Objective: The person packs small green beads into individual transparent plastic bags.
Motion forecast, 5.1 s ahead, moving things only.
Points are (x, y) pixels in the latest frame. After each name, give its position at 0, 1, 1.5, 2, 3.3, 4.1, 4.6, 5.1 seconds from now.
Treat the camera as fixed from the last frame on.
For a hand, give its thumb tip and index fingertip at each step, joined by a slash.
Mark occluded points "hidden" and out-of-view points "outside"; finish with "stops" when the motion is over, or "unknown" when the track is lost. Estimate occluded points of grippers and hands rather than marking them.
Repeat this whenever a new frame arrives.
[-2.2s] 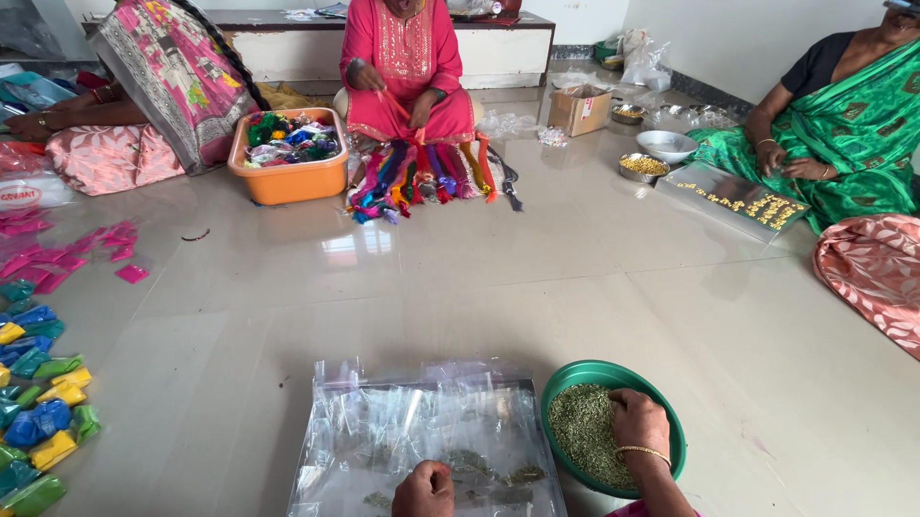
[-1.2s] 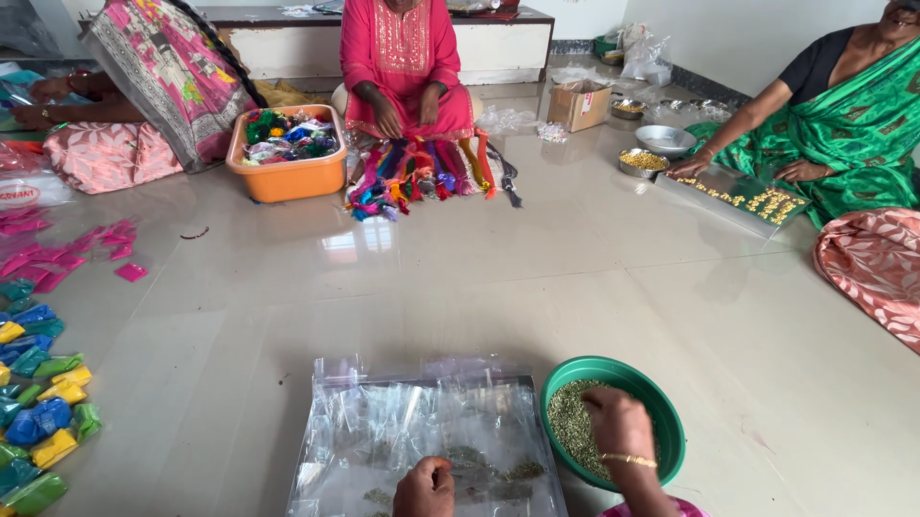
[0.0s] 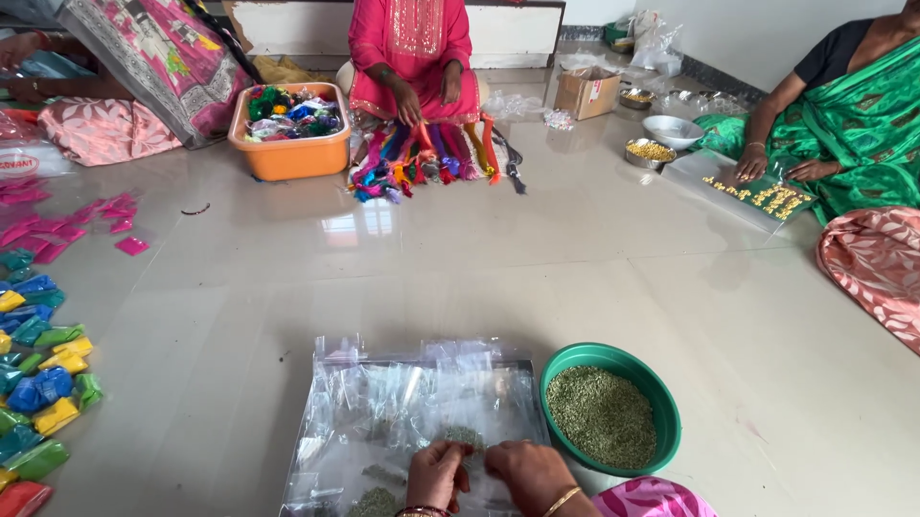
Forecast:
small transparent plastic bag: (476, 477) (507, 461) hidden hidden hidden hidden hidden hidden
small transparent plastic bag: hidden hidden (431, 437) (438, 456) (444, 467) (453, 471) (452, 471) (509, 463)
left hand: (459, 447)/(472, 453) (435, 469)/(432, 458) (414, 451)/(410, 455) (434, 445)/(421, 462) (440, 451)/(438, 449) (446, 455)/(445, 458) (456, 455)/(456, 467) (445, 478)/(443, 464)
right hand: (498, 470)/(493, 470) (523, 475)/(523, 458) (622, 380)/(601, 374) (423, 474)/(438, 443) (590, 425)/(588, 422) (465, 471)/(459, 462) (457, 463)/(462, 460) (523, 496)/(517, 495)

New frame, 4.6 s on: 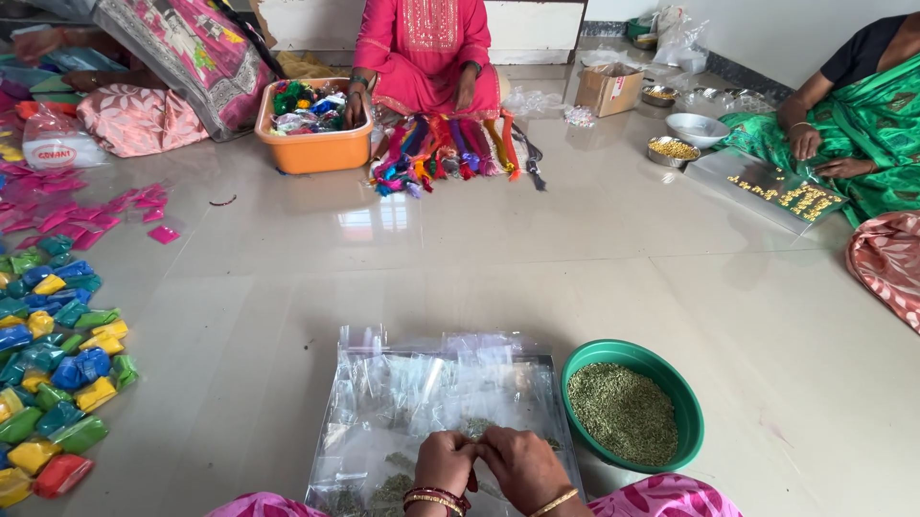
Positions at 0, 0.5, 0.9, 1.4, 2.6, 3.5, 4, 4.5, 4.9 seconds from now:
small transparent plastic bag: (477, 460) (532, 455) hidden hidden hidden hidden hidden hidden hidden
left hand: (480, 445)/(480, 456) (468, 468)/(465, 454) (469, 490)/(472, 468) (443, 457)/(446, 461) (487, 447)/(478, 416) (464, 445)/(472, 431) (471, 444)/(480, 432) (477, 448)/(486, 438) (487, 448)/(488, 440)
right hand: (483, 452)/(488, 449) (546, 488)/(539, 487) (552, 476)/(546, 456) (539, 491)/(527, 459) (506, 456)/(514, 448) (576, 402)/(580, 400) (615, 393)/(614, 393) (499, 443)/(499, 436) (496, 447)/(492, 442)

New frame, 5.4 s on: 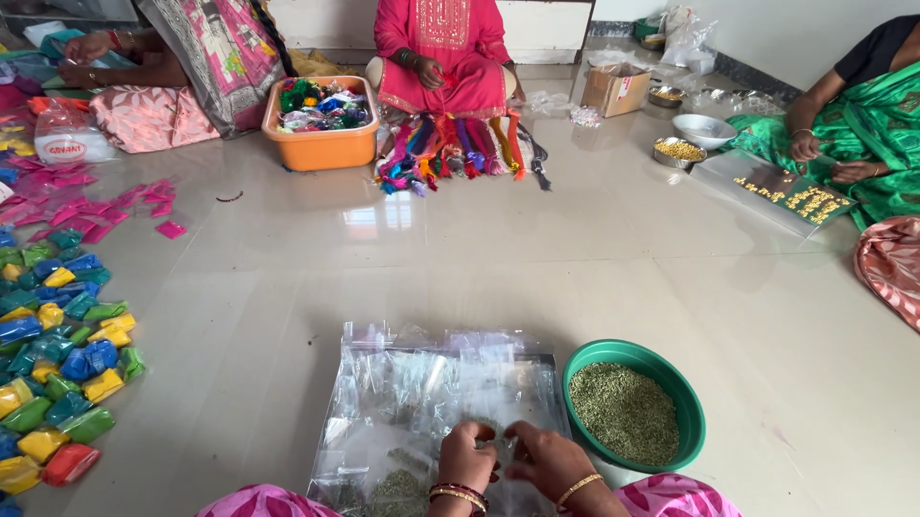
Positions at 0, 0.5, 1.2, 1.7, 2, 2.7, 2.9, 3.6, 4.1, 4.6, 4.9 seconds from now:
small transparent plastic bag: (502, 451) (535, 453) hidden hidden hidden hidden hidden hidden hidden hidden hidden
small transparent plastic bag: hidden hidden hidden hidden (501, 450) (499, 432) (495, 426) (482, 448) (475, 448) (490, 448) (490, 458)
left hand: (488, 444)/(491, 433) (459, 469)/(461, 450) (449, 461)/(450, 462) (462, 462)/(462, 463) (471, 450)/(470, 454) (478, 422)/(480, 439) (482, 428)/(490, 435) (465, 431)/(465, 432) (470, 432)/(472, 435) (480, 439)/(481, 443) (485, 440)/(487, 449)
right hand: (511, 472)/(511, 437) (563, 464)/(550, 466) (532, 474)/(531, 451) (520, 468)/(519, 449) (523, 455)/(524, 439) (520, 425)/(527, 417) (516, 423)/(523, 416) (481, 469)/(482, 459) (610, 419)/(608, 418) (508, 430)/(503, 421) (498, 460)/(497, 452)

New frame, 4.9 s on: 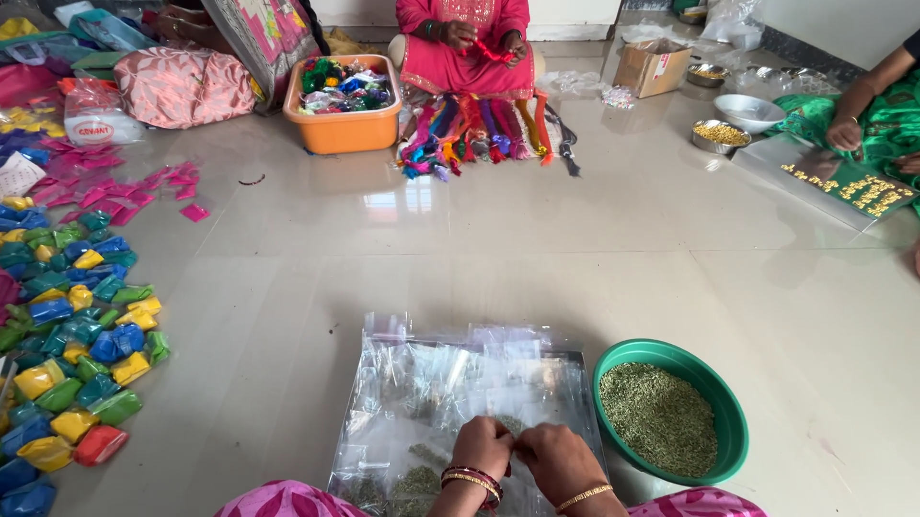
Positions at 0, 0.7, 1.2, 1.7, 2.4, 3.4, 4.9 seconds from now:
small transparent plastic bag: (515, 454) (549, 456) hidden hidden hidden hidden hidden
left hand: (509, 436)/(511, 444) (487, 436)/(485, 434) (480, 450)/(489, 443) (479, 434)/(484, 439) (504, 418)/(502, 415) (505, 409)/(483, 396) (497, 422)/(491, 430)
right hand: (523, 457)/(522, 448) (571, 467)/(565, 471) (557, 464)/(562, 441) (525, 440)/(524, 405) (541, 416)/(539, 409) (525, 431)/(525, 429) (531, 417)/(525, 408)

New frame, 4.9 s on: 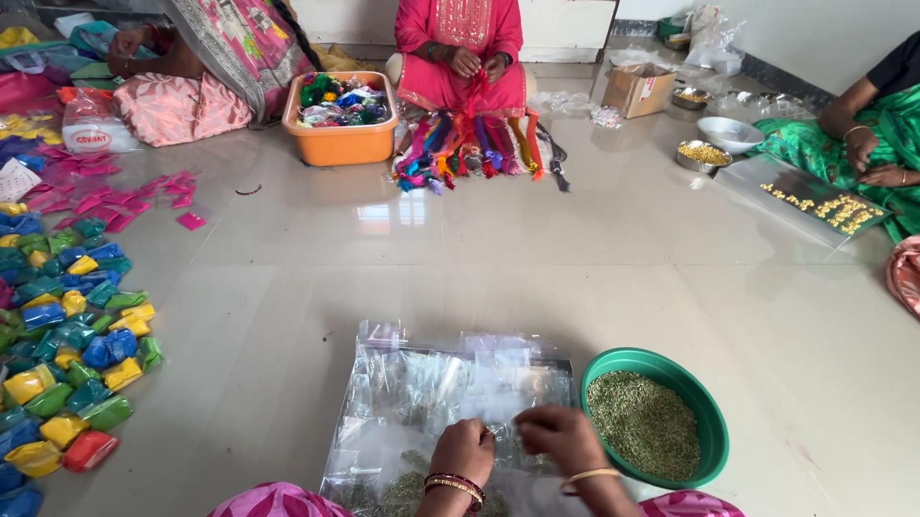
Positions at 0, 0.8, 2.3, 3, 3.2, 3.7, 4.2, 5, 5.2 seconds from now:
small transparent plastic bag: hidden hidden (500, 442) (501, 449) (508, 461) (496, 459) stops
left hand: (491, 435)/(485, 443) (496, 436)/(495, 461) (495, 442)/(491, 427) (490, 443)/(476, 431) (512, 443)/(494, 422) (487, 438)/(487, 436) (491, 441)/(493, 440) (492, 448)/(492, 450) (487, 444)/(491, 448)
right hand: (525, 430)/(519, 422) (510, 470)/(522, 442) (509, 453)/(514, 440) (519, 456)/(522, 450) (512, 473)/(508, 461) (602, 419)/(605, 417) (635, 415)/(631, 407) (506, 461)/(504, 453) (503, 460)/(504, 455)

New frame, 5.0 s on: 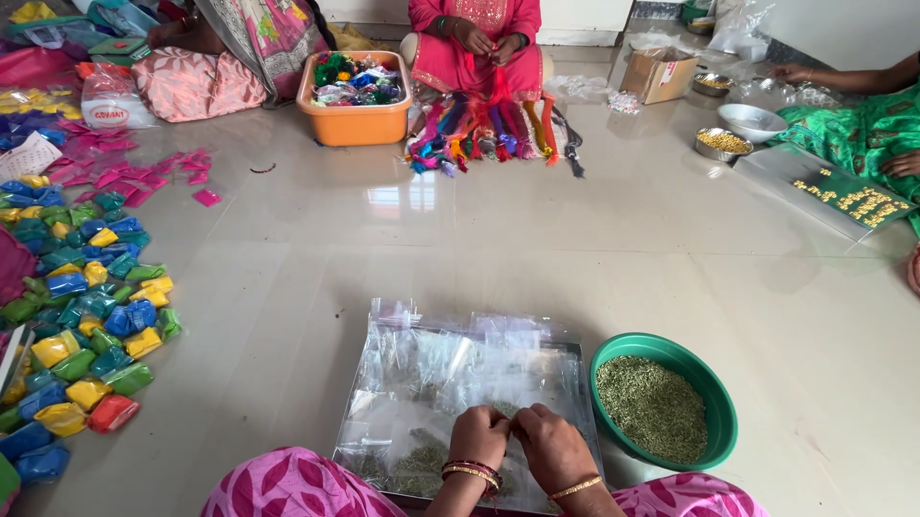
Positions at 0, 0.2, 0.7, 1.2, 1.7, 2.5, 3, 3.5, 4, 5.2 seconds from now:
small transparent plastic bag: (512, 434) (510, 431) (554, 421) (550, 418) (525, 445) hidden hidden hidden hidden hidden
small transparent plastic bag: hidden hidden hidden hidden (465, 392) (509, 416) (513, 414) (515, 415) (518, 418) (514, 428)
left hand: (505, 421)/(505, 422) (500, 416)/(503, 421) (494, 440)/(498, 437) (494, 447)/(493, 444) (454, 395)/(456, 395) (494, 406)/(492, 415) (498, 405)/(502, 416) (486, 392)/(493, 410) (497, 402)/(494, 409) (517, 411)/(505, 381)
right hand: (518, 432)/(517, 425) (515, 431)/(517, 426) (574, 404)/(574, 400) (571, 406)/(571, 402) (534, 451)/(531, 449) (532, 407)/(530, 418) (545, 402)/(537, 408) (546, 399)/(543, 412) (548, 400)/(540, 405) (526, 422)/(531, 426)

